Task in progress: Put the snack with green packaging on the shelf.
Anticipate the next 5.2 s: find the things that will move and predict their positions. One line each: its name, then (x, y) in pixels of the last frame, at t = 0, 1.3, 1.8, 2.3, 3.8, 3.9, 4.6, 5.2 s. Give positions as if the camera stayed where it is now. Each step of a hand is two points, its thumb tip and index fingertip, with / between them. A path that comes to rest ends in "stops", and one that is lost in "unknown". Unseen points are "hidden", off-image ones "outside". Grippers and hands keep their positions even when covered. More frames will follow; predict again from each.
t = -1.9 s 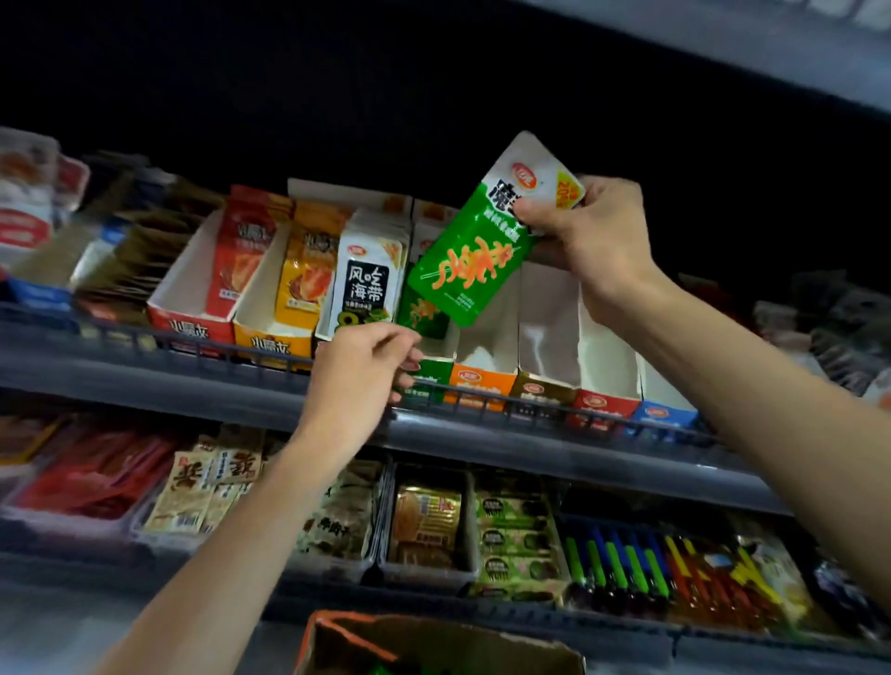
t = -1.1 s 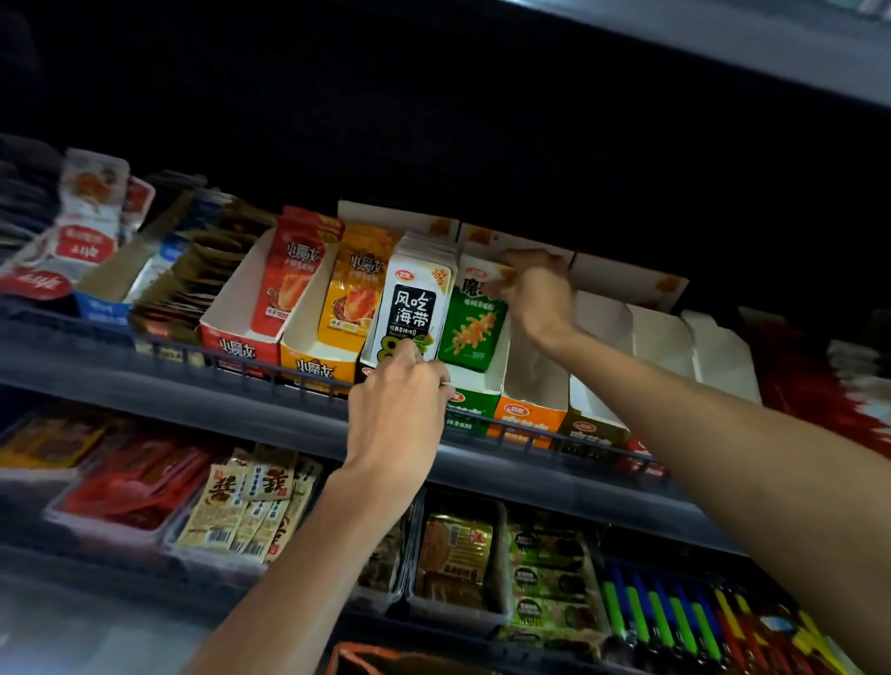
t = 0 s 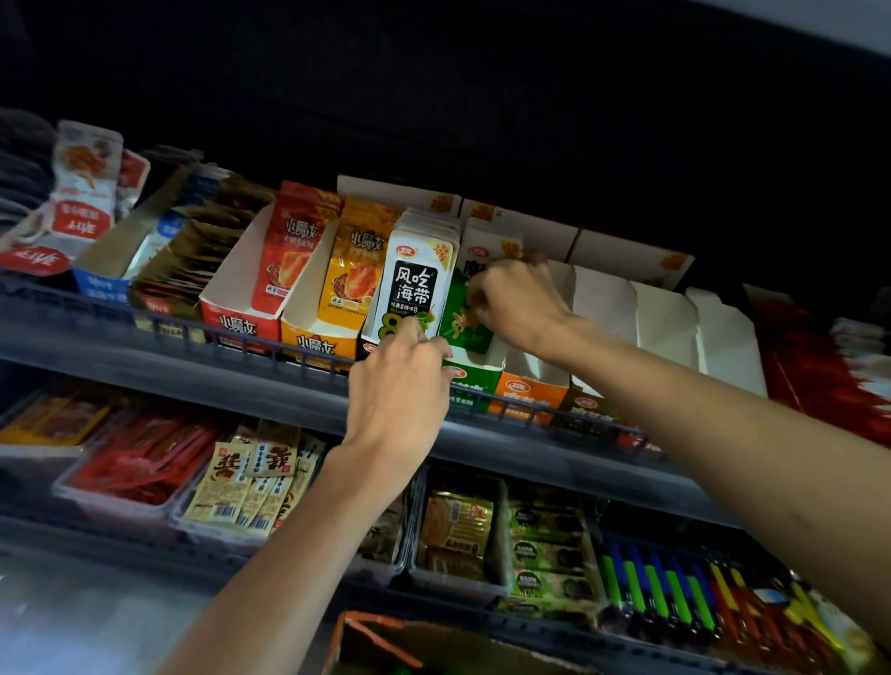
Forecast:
green konjac snack packets: hidden outside outside outside (576, 664) (569, 616) (572, 623) (573, 577)

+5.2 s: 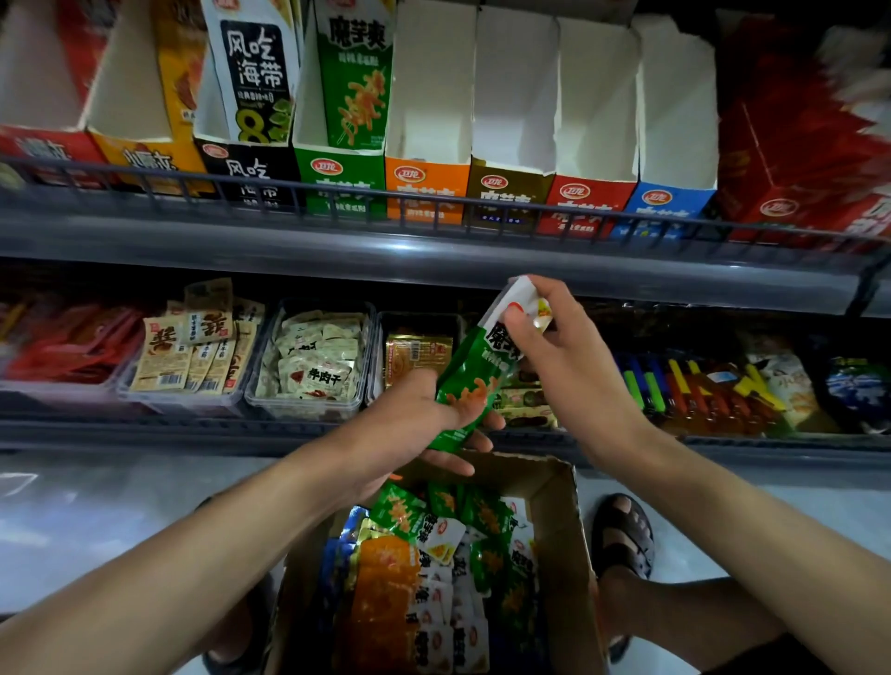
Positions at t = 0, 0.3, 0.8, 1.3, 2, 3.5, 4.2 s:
green konjac snack packets: (483, 365) (499, 344) (512, 343) (515, 341) (510, 345) (384, 140) outside
left hand: (490, 398)/(497, 388) (492, 397)/(498, 376) (536, 406)/(527, 355) (491, 381)/(496, 350) (503, 386)/(496, 385) (378, 180)/(403, 202) (318, 150)/(304, 121)
right hand: (508, 306)/(508, 283) (506, 291)/(524, 276) (519, 283)/(537, 279) (529, 285)/(544, 287) (520, 297)/(535, 292) (374, 120)/(399, 45) outside

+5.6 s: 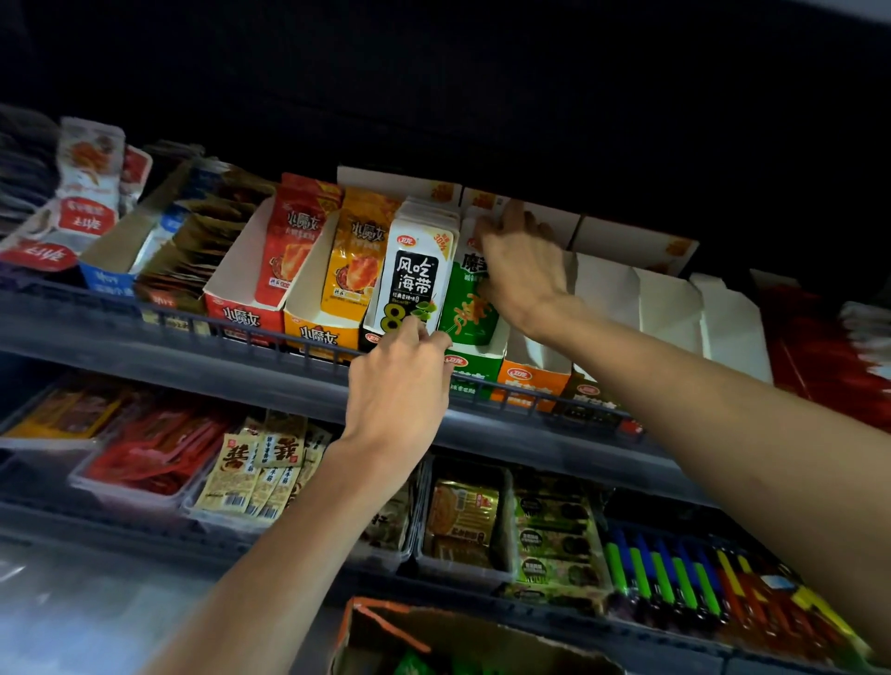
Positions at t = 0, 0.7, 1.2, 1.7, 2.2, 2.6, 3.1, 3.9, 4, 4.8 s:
green konjac snack packets: outside outside outside outside outside outside outside (568, 654) (571, 657) (574, 579)
left hand: (452, 355)/(446, 330) (441, 659)/(436, 628) outside/(346, 615) outside/(343, 613) outside/(344, 613) outside/(343, 612) outside/(347, 611) (583, 654)/outside outside (578, 642)/(587, 615)
right hand: (500, 278)/(489, 238) outside outside outside outside outside outside (574, 605)/(561, 588) (571, 605)/(559, 589) (611, 515)/(609, 512)

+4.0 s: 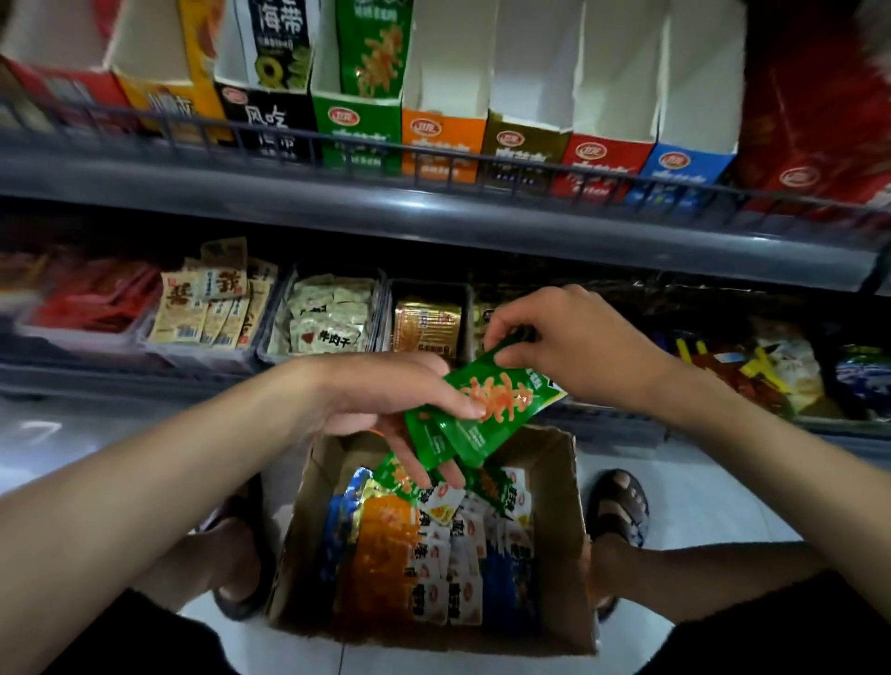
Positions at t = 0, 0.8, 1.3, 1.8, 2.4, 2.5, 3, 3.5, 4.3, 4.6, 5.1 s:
green konjac snack packets: (487, 404) (494, 340) (487, 348) (492, 339) (485, 318) (486, 318) (441, 181) outside (372, 32) (370, 32) (369, 23)
left hand: (489, 414)/(485, 426) (490, 388)/(505, 370) (480, 396)/(500, 372) (504, 367)/(502, 363) (495, 340)/(506, 347) (493, 340)/(505, 347) (445, 199)/(469, 214) (347, 75)/(336, 66) (347, 68)/(332, 75) (347, 69)/(332, 73) (349, 79)/(333, 60)
right hand: (487, 361)/(476, 350) (534, 277)/(532, 275) (511, 278)/(500, 255) (511, 254)/(507, 289) (518, 261)/(502, 272) (522, 260)/(503, 271) (463, 137)/(461, 122) outside outside (380, 24)/outside (378, 27)/outside

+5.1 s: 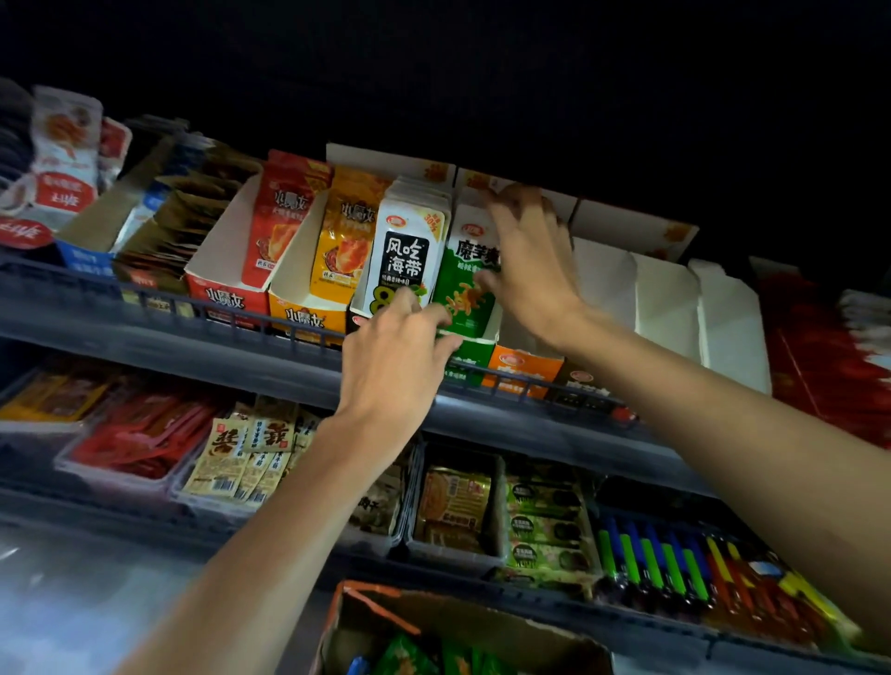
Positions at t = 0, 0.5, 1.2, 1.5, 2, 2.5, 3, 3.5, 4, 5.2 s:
green konjac snack packets: outside outside outside outside outside (486, 674) (481, 670) (528, 623) (537, 579) (568, 592)
left hand: (463, 326)/(447, 305) (436, 558)/(434, 530) (313, 656)/(335, 574) (318, 647)/(337, 572) (318, 649)/(337, 571) (321, 646)/(338, 570) (320, 650)/(339, 572) (505, 609)/(497, 636) (536, 622)/(530, 582) (585, 633)/(589, 621)
right hand: (478, 277)/(485, 196) (518, 589)/(501, 578) outside/(510, 661) outside/(507, 657) outside/(500, 647) outside/(494, 652) outside/(499, 647) (567, 624)/(535, 586) (606, 576)/(579, 507) (579, 540)/(585, 496)

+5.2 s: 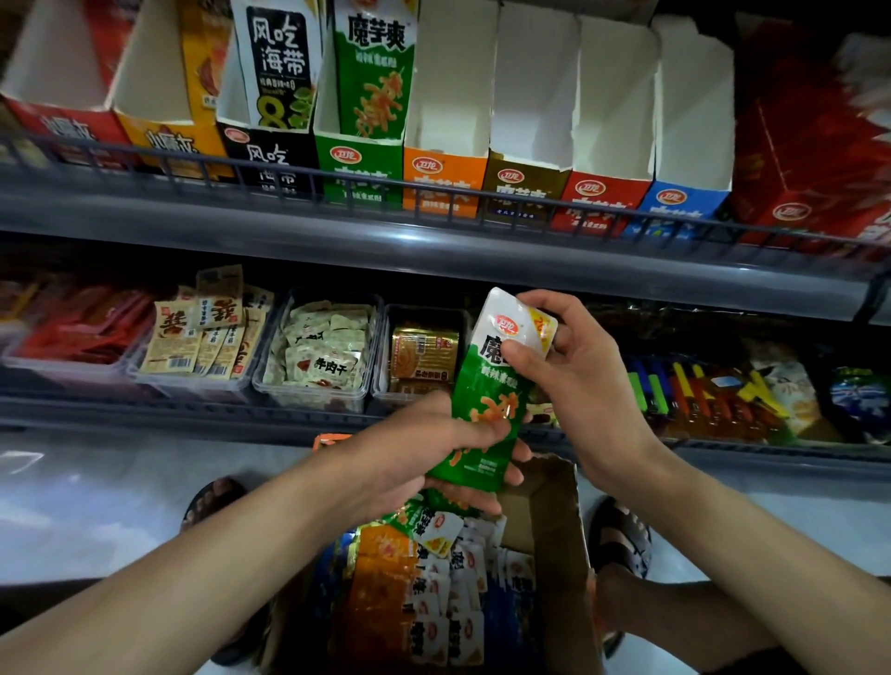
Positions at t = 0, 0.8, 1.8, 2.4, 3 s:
green konjac snack packets: (491, 392) (486, 367) (449, 4) (377, 37) (369, 68)
left hand: (511, 427)/(520, 420) (498, 398)/(504, 399) (369, 112)/(390, 121) (340, 116)/(334, 119) (343, 114)/(335, 111)
right hand: (507, 347)/(514, 305) (506, 341)/(526, 278) outside outside (382, 75)/outside

